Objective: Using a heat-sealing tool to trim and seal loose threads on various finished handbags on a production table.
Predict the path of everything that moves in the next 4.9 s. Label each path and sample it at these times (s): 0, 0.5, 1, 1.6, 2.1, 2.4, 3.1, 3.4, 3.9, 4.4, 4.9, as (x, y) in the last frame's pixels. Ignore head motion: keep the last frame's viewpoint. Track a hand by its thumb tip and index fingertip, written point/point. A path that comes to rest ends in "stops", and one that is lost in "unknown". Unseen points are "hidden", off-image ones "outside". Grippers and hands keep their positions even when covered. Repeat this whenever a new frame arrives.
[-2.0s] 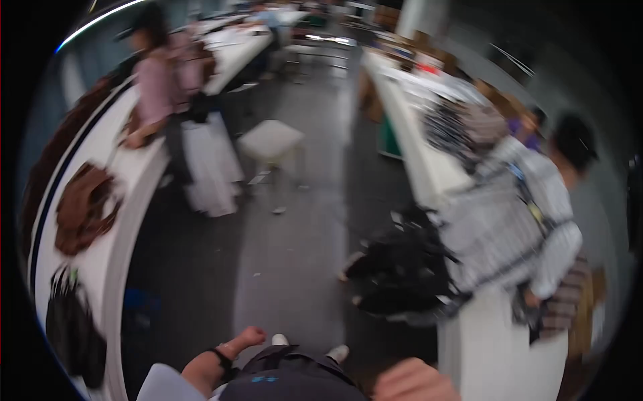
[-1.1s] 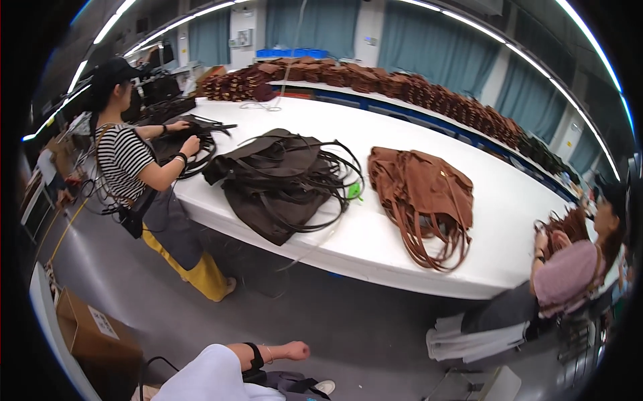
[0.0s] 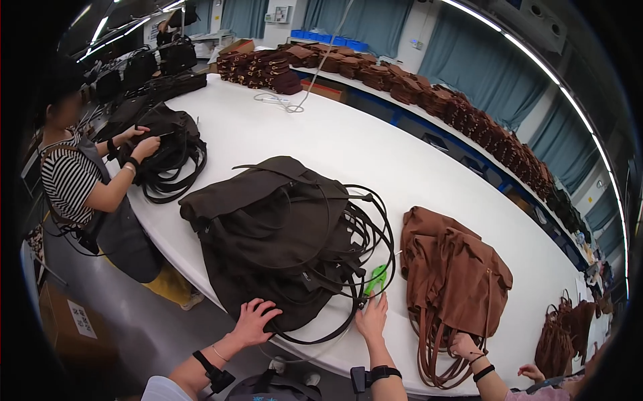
green heat-sealing tool: (376, 280) (393, 279) (402, 294) (412, 311) (435, 336) (444, 367) (443, 359) (435, 381) (433, 359) (437, 360) (431, 360)
dark olive tote bag: (276, 213) (276, 213) (285, 178) (280, 157) (336, 263) (361, 300) (386, 263) (384, 280) (423, 269) (419, 267) (407, 264)
left hand: (271, 334)/(279, 313) (232, 288)/(240, 271) (259, 234)/(261, 222) (316, 145)/(306, 153) (354, 356)/(346, 349) (347, 389)/(355, 387) (373, 281)/(389, 268) (372, 318)/(385, 313) (425, 254)/(434, 250) (418, 261)/(424, 260) (390, 296)/(397, 281)
right hand: (359, 313)/(374, 294) (376, 302)/(395, 283) (403, 336)/(414, 323) (402, 343)/(413, 335) (415, 354)/(432, 345) (417, 378)/(433, 372) (411, 363)/(423, 359) (401, 384)/(411, 380) (404, 365)/(406, 368) (404, 364)/(404, 372) (398, 368)/(400, 376)

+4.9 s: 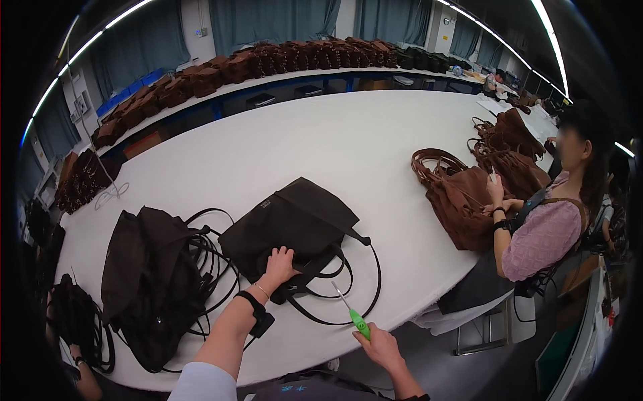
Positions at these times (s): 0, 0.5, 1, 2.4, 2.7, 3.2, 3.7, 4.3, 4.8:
green heat-sealing tool: (359, 322) (357, 326) (352, 317) (358, 315) (374, 314) (373, 331) (340, 318) (322, 282) (333, 303)
dark olive tote bag: (289, 233) (288, 235) (286, 234) (280, 227) (290, 191) (305, 212) stops
dark olive tote bag: hidden hidden hidden (127, 299) (127, 299) (127, 299) (124, 298) (172, 284) (162, 289)
left hand: (299, 273)/(292, 256) (287, 257)/(284, 252) (279, 251)/(275, 244) (275, 222)/(272, 218) (277, 159)/(270, 149) (218, 307)/(212, 290) (157, 310)/(150, 307) (237, 302)/(230, 270) (150, 290)/(157, 296)
right hand: (355, 334)/(368, 336) (351, 336)/(364, 339) (344, 332)/(358, 334) (352, 326)/(362, 330) (364, 323)/(368, 324) (367, 343)/(370, 330) (346, 336)/(343, 321) (318, 295)/(323, 290) (325, 315)/(328, 321)

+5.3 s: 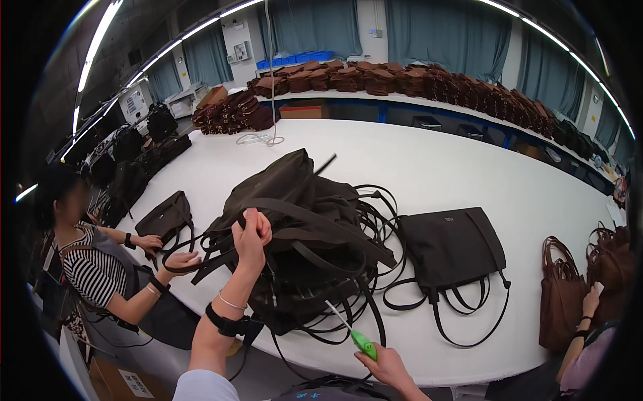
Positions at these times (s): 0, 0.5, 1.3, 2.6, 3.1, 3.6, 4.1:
green heat-sealing tool: (363, 344) (373, 349) (374, 328) (419, 358) (428, 363) (465, 353) (477, 343)
dark olive tote bag: (311, 256) (323, 252) (335, 257) (384, 299) (399, 304) (499, 238) (507, 267)
left hand: (255, 207)/(260, 228) (299, 289)/(302, 274) (319, 278)/(312, 270) (366, 303)/(362, 300) (383, 315)/(378, 314) (480, 193)/(482, 189) (483, 227)/(484, 223)
right hand: (357, 353)/(370, 353) (365, 359)/(378, 360) (368, 340)/(379, 342) (412, 372)/(414, 368) (424, 375)/(429, 384) (454, 363)/(451, 362) (468, 350)/(462, 366)

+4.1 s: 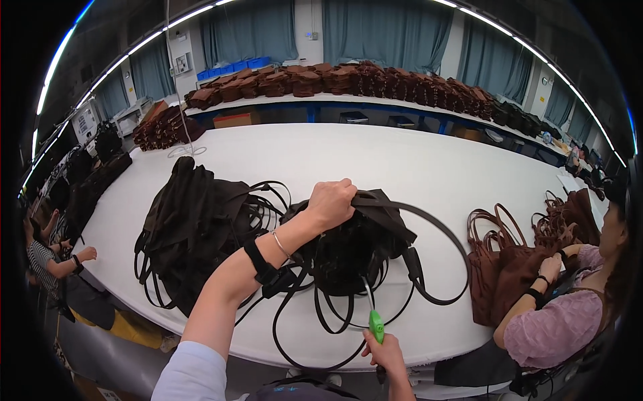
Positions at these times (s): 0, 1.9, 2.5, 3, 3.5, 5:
green heat-sealing tool: (376, 325) hidden hidden (312, 321) (256, 315) (247, 296)
dark olive tote bag: (347, 236) (330, 217) stops
dark olive tote bag: (181, 216) (161, 213) (200, 207) (199, 204) (197, 195) (218, 194)
left hand: (346, 202)/(346, 197) (223, 245)/(223, 231) (206, 230)/(193, 233) (211, 262)/(222, 256) (193, 192)/(188, 196) (226, 235)/(227, 216)
right hand: (364, 332)/(365, 350) (311, 321)/(317, 325) (307, 307)/(310, 310) (298, 324)/(310, 314) (247, 322)/(256, 320) (237, 302)/(254, 306)

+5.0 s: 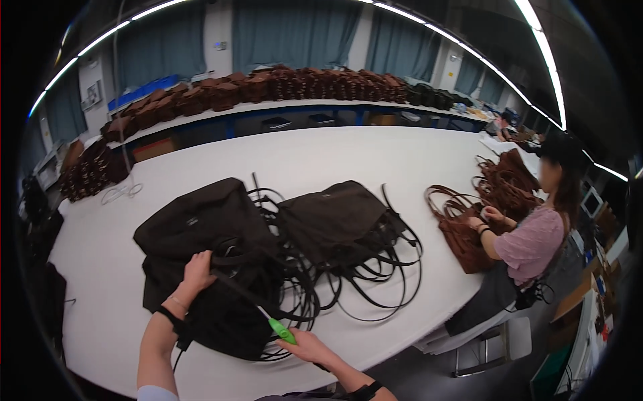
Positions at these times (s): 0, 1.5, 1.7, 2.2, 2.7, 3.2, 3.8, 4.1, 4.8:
green heat-sealing tool: (281, 331) (267, 322) (282, 323) (283, 307) (344, 333) (368, 349) (303, 336) (274, 328) (288, 335)
dark olive tote bag: (201, 231) (197, 228) (193, 224) (200, 224) (265, 140) (348, 214) stops
left hand: (218, 275)/(212, 254) (200, 250)/(200, 235) (194, 244)/(195, 229) (195, 220)/(196, 203) (233, 100)/(233, 89) (256, 294)/(254, 270) (202, 248)/(203, 241) (192, 245)/(193, 236) (215, 277)/(208, 268)
right hand: (278, 342)/(290, 338) (264, 328)/(276, 329) (278, 328)/(286, 333) (271, 321)/(281, 330) (333, 343)/(331, 342) (359, 357)/(359, 364) (296, 347)/(303, 349) (272, 339)/(284, 338) (283, 345)/(293, 345)

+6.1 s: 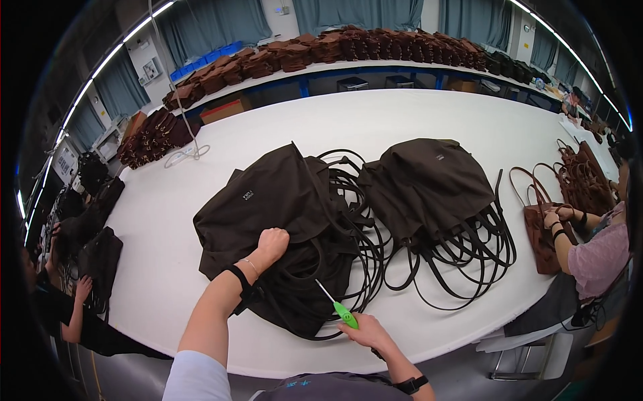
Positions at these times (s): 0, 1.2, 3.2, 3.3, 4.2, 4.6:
green heat-sealing tool: (346, 315) (377, 296) (326, 298) stops
dark olive tote bag: (263, 206) (279, 170) (412, 177) stops
left hand: (280, 239)/(279, 240) (265, 102)/(260, 102) (260, 250)/(254, 242) (261, 250)/(255, 242) (263, 252)/(257, 246) (245, 239)/(242, 234)
right hand: (338, 325)/(349, 326) (362, 309)/(364, 304) (323, 309)/(338, 313) (323, 311)/(337, 314) (322, 310)/(335, 314) (318, 309)/(331, 314)

